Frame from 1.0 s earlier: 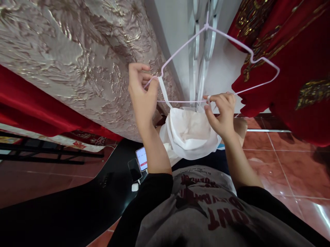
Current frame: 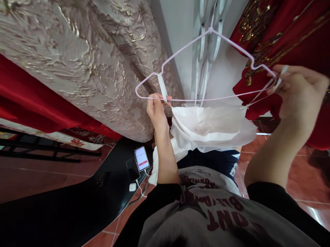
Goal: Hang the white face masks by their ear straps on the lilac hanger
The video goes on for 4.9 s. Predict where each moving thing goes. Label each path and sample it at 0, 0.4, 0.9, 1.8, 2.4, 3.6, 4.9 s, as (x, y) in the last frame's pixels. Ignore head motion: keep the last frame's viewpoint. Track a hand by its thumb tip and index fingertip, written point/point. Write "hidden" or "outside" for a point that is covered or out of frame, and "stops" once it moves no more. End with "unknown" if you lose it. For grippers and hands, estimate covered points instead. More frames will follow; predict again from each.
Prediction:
white face masks with straps: (206, 128) (197, 129) (193, 128) (194, 127) (196, 133) (208, 129) (189, 130)
left hand: (155, 93)/(161, 100) (155, 92)/(160, 101) (158, 94)/(164, 101) (118, 84)/(118, 74) (155, 94)/(163, 103) (153, 92)/(162, 104) (139, 91)/(119, 80)
right hand: (278, 76)/(274, 69) (244, 70)/(244, 76) (202, 106)/(199, 101) (199, 110)/(195, 101) (230, 106)/(240, 94) (281, 64)/(270, 56) (218, 100)/(216, 100)

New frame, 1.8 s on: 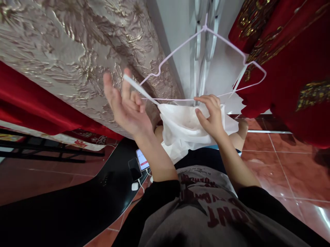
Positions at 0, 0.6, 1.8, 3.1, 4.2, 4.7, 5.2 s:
white face masks with straps: (192, 127) (194, 133) (206, 129) (187, 131) (191, 132) (192, 131) (204, 128)
left hand: (114, 87)/(114, 76) (151, 94)/(161, 104) (149, 93)/(160, 105) (136, 92)/(115, 82) (161, 80)/(153, 61) (145, 87)/(147, 86) (147, 94)/(159, 98)
right hand: (198, 110)/(194, 100) (230, 105)/(240, 92) (282, 59)/(269, 52) (217, 99)/(214, 100) (217, 100)/(215, 102) (213, 102)/(211, 103) (274, 88)/(281, 77)

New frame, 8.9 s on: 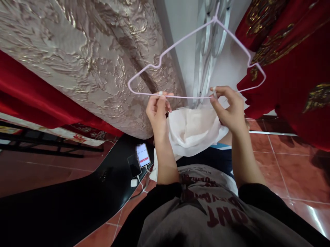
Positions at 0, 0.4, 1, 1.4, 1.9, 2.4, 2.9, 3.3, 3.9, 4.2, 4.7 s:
lilac wire hanger: (204, 64) (211, 64) (212, 65) (209, 65) (208, 63) (212, 63) (210, 63) (210, 64) (209, 66) (203, 64) (206, 64)
white face masks with straps: (194, 129) (186, 128) (190, 128) (197, 131) (196, 130) (209, 127) (198, 130) (193, 128) (183, 125) (188, 128) (194, 129)
left hand: (163, 94)/(164, 97) (130, 93)/(132, 88) (143, 84)/(152, 75) (152, 60)/(156, 81) (162, 92)/(163, 95) (159, 90)/(161, 96) (160, 91)/(162, 97) (166, 100)/(172, 103) (111, 94)/(117, 88) (147, 90)/(156, 95) (152, 89)/(159, 99)
right hand: (211, 99)/(210, 92) (219, 101)/(218, 96) (219, 101)/(220, 93) (217, 104)/(218, 94) (227, 103)/(226, 92) (270, 81)/(280, 67) (228, 96)/(229, 79) (202, 108)/(197, 99) (201, 111)/(196, 100) (197, 115)/(193, 101) (242, 86)/(244, 81)

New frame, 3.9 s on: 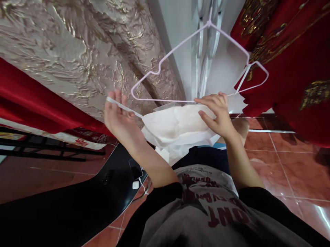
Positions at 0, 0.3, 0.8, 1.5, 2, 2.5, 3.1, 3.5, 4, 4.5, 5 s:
lilac wire hanger: (204, 67) (197, 66) (200, 66) (206, 65) (208, 65) (212, 65) (211, 63) (208, 63) (210, 63) (211, 65) (204, 67)
white face masks with straps: (180, 126) (186, 129) (192, 129) (197, 133) (180, 130) (193, 130) (194, 130) (195, 130) (197, 130) (193, 128) (192, 131)
left hand: (110, 99)/(116, 92) (144, 93)/(153, 98) (149, 92)/(156, 102) (153, 93)/(161, 102) (127, 109)/(130, 101) (155, 76)/(166, 80) (156, 93)/(162, 99) (153, 95)/(161, 99) (158, 94)/(163, 98) (162, 98)/(168, 101) (148, 78)/(160, 78)
right hand: (199, 112)/(193, 101) (195, 115)/(190, 102) (237, 86)/(238, 81) (247, 91)/(244, 83) (212, 104)/(207, 104) (215, 102)/(210, 105) (219, 102)/(209, 104) unknown

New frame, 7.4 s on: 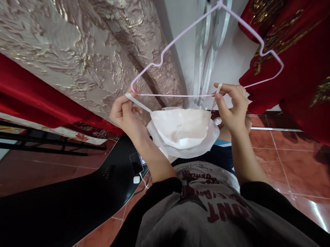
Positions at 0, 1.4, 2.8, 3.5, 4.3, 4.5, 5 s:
lilac wire hanger: (212, 56) (214, 55) (213, 57) (209, 56) (198, 55) (199, 56) (207, 56)
white face masks with straps: (182, 130) (196, 128) (193, 125) (185, 124) (195, 128) (194, 128) (214, 122)
left hand: (132, 99)/(134, 94) (151, 86)/(158, 93) (163, 95)/(172, 100) (143, 89)/(136, 87) (148, 87)/(153, 90) (152, 86)/(157, 89) (160, 87)/(162, 91)
right hand: (217, 95)/(214, 88) (262, 88)/(265, 81) (206, 102)/(201, 95) (201, 106)/(197, 94) (245, 87)/(259, 72) (239, 85)/(239, 80) (319, 56)/(328, 41)

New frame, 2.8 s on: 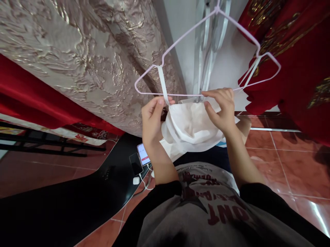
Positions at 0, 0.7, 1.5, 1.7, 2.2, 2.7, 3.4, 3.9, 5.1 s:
lilac wire hanger: (212, 58) (208, 57) (198, 56) (198, 57) (206, 57) (206, 58) (214, 59) stops
white face masks with straps: (192, 126) (185, 124) (194, 129) (193, 128) (214, 123) (191, 128) (192, 125) (197, 128) (201, 127)
left hand: (163, 96)/(172, 100) (143, 89)/(136, 88) (147, 88)/(153, 91) (152, 87)/(157, 89) (159, 88)/(162, 91) (161, 91)/(155, 94) (151, 65)/(161, 63) (156, 76)/(148, 80) (154, 89)/(162, 97)
right hand: (205, 102)/(200, 95) (201, 106)/(196, 95) (244, 88)/(257, 73) (239, 86)/(238, 81) (317, 57)/(325, 43) (219, 92)/(214, 85) (225, 95)/(221, 87) (223, 99)/(220, 91) (243, 77)/(259, 55)

